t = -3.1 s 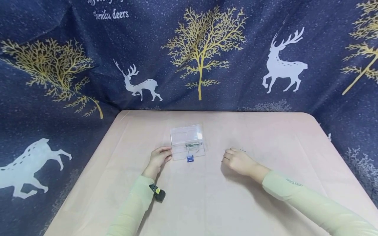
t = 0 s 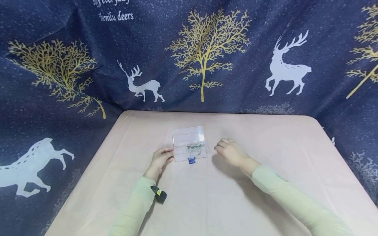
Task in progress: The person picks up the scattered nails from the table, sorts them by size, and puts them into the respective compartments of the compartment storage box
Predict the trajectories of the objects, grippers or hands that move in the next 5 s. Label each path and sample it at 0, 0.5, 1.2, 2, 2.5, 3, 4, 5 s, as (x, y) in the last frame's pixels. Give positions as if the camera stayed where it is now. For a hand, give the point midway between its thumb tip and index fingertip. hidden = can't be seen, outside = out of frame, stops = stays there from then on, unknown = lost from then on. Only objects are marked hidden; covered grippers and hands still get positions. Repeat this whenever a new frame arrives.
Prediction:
small thin metal nail: (230, 152) (230, 152) (230, 152) (227, 151) (227, 152) (227, 151) (212, 146) (200, 145)
right hand: (216, 150) (225, 149) (232, 153) (233, 151) (232, 151) (230, 148) (217, 146) (202, 149)

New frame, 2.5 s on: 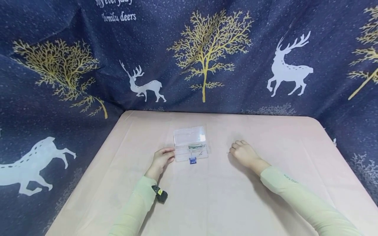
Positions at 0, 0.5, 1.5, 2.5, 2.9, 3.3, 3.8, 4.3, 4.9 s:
small thin metal nail: (229, 153) (228, 151) (213, 146) (202, 146) (200, 146) hidden hidden hidden hidden
right hand: (233, 152) (232, 149) (218, 146) (203, 149) (202, 150) (206, 149) (213, 148) (226, 148) (241, 149)

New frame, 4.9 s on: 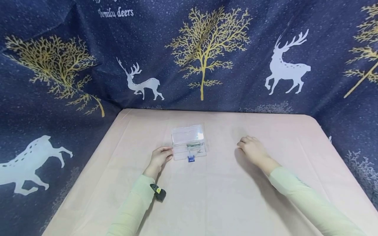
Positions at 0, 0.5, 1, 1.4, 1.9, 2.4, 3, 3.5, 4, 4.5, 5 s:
small thin metal nail: (244, 151) (244, 151) (245, 152) (244, 152) (243, 153) (243, 153) (239, 145) (227, 142) (214, 142) (204, 145) (201, 145)
right hand: (239, 147) (246, 152) (247, 154) (248, 154) (247, 154) (247, 153) (245, 146) (232, 142) (219, 143) (210, 146) (204, 148)

